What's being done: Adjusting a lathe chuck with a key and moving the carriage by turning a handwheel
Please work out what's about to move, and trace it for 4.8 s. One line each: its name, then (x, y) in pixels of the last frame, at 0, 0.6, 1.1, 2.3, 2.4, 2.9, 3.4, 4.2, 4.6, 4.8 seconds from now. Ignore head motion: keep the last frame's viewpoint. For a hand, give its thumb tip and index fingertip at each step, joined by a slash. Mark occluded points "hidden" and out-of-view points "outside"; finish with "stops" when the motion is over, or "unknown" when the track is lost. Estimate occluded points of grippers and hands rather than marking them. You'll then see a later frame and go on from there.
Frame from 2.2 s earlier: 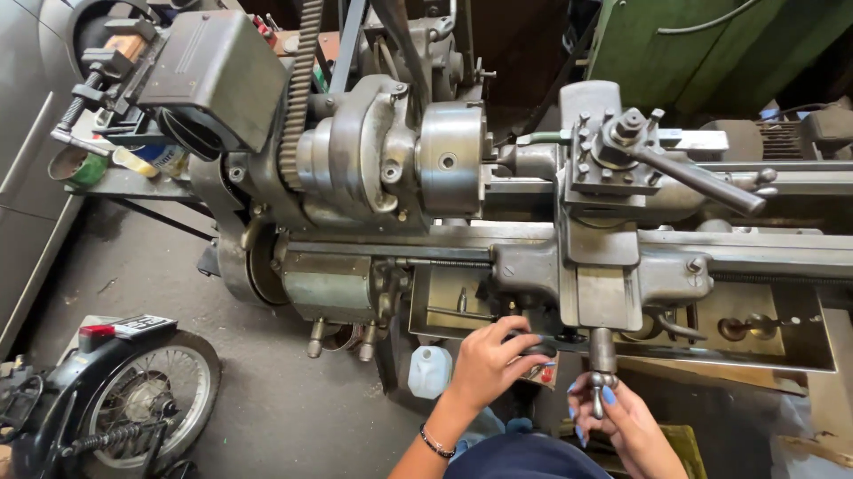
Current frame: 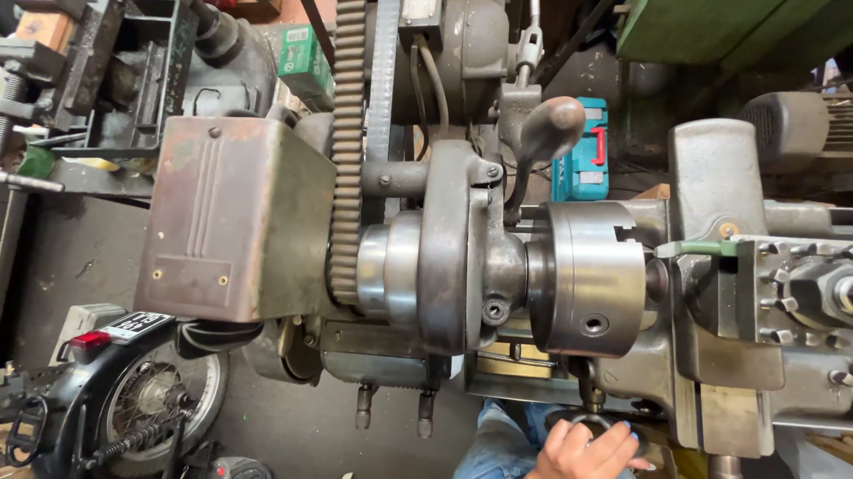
round metal carriage handwheel: (590, 428) (585, 428) (606, 450) (644, 468) (639, 465) (630, 468) (619, 449) (612, 449) stops

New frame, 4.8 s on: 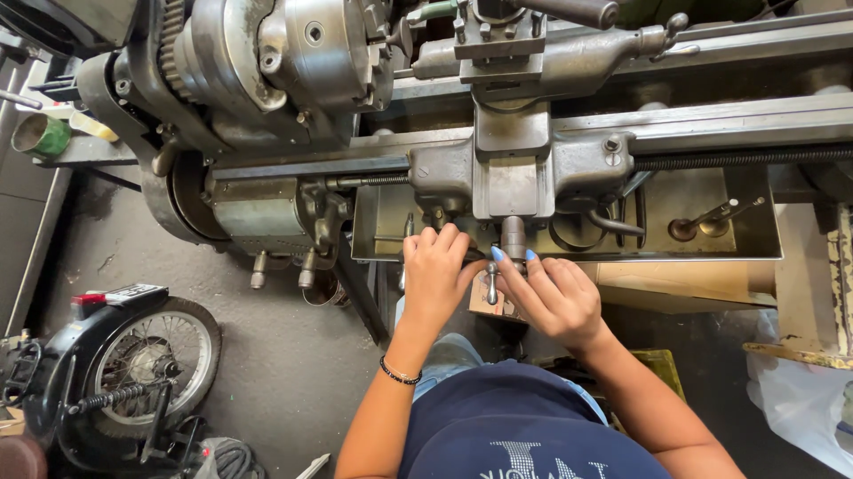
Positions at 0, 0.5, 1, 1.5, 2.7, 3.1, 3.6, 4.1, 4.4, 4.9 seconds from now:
round metal carriage handwheel: (445, 254) (445, 254) (446, 254) (438, 257) (438, 257) (438, 257) (440, 244) stops
cylindrical steel lathe chuck: (332, 51) (332, 51) (332, 51) (328, 50) (334, 52) (332, 51) (330, 34) stops
left hand: (485, 266)/(462, 253) (487, 266)/(464, 252) (475, 279)/(467, 249) (402, 50)/outside (360, 45)/outside (364, 38)/(405, 13) (350, 44)/(387, 13) (314, 134)/(339, 111) (312, 157)/(333, 135) (315, 160)/(333, 138)
right hand: (499, 277)/(501, 263) (500, 277)/(508, 251) (497, 311)/(515, 251) (501, 313)/(514, 252) (491, 302)/(509, 262) (500, 301)/(529, 269) (396, 240)/(392, 231) (397, 243)/(405, 233) stops

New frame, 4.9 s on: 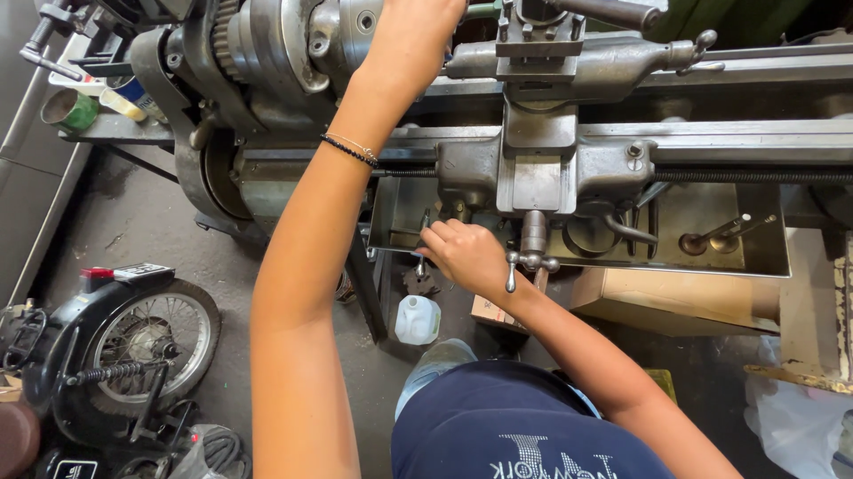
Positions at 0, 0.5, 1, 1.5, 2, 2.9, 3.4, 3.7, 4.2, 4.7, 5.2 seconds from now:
black switch lever: hidden hidden hidden hidden hidden hidden hidden (97, 10) (135, 12) outside outside
left hand: (351, 161)/(372, 141) (361, 163)/(378, 143) (366, 159)/(380, 137) (439, 57)/(463, 13) unknown
right hand: (422, 250)/(428, 236) (419, 260)/(423, 234) (417, 247)/(425, 241) (415, 248)/(429, 248) (414, 252)/(428, 247) (369, 222)/(366, 204) (101, 80)/(101, 48) (90, 22)/(65, 7) outside/(127, 5) (117, 6)/(124, 6) (104, 18)/(118, 16)

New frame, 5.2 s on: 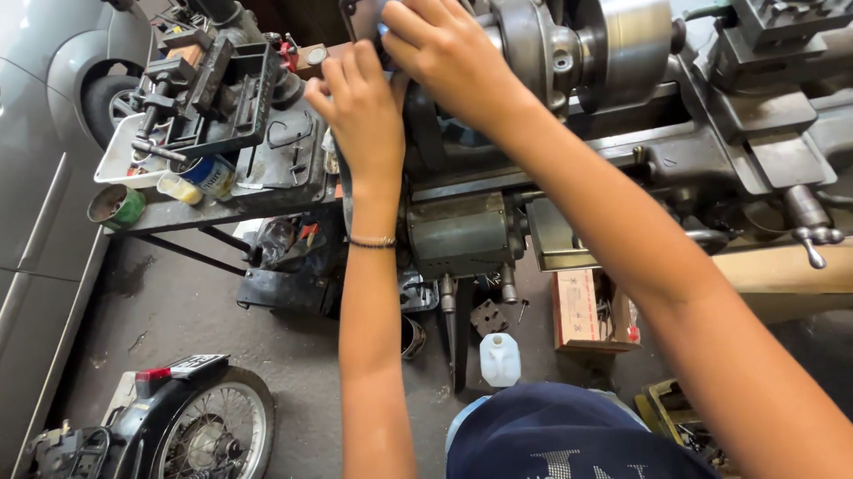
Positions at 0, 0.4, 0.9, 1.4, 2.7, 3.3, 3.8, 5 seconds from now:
left hand: (406, 73)/(368, 54) (467, 180)/(465, 168) (691, 238)/(683, 213) (705, 241)/(695, 220) stops
right hand: (386, 56)/(404, 51) (460, 149)/(451, 97) (783, 222)/(808, 189) (794, 246)/(799, 217) (784, 243)/(777, 225) (784, 245)/(777, 226) (784, 245)/(776, 226) (792, 240)/(800, 220)

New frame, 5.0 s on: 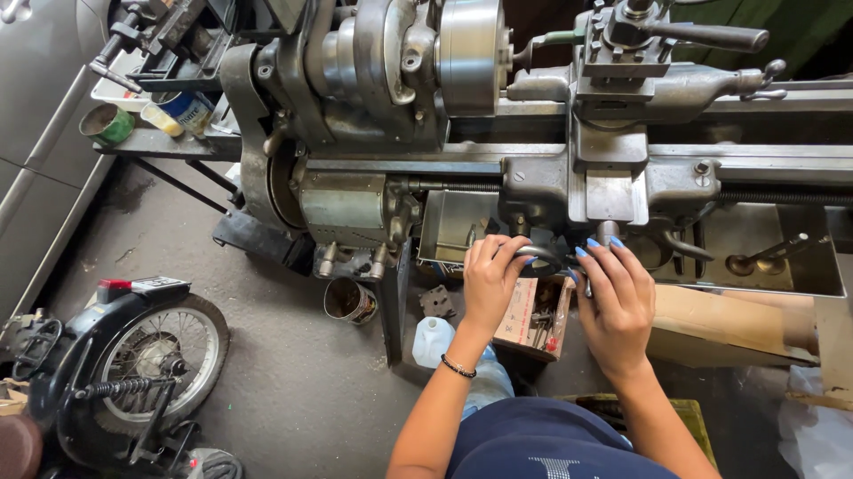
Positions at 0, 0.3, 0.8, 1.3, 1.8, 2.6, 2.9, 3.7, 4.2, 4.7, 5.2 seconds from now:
right hand: (576, 269)/(579, 251) (575, 267)/(581, 251) (574, 268)/(582, 251) (574, 270)/(581, 252) (574, 271)/(582, 253) (573, 272)/(581, 252) (576, 280)/(595, 273) (580, 286)/(585, 282) stops

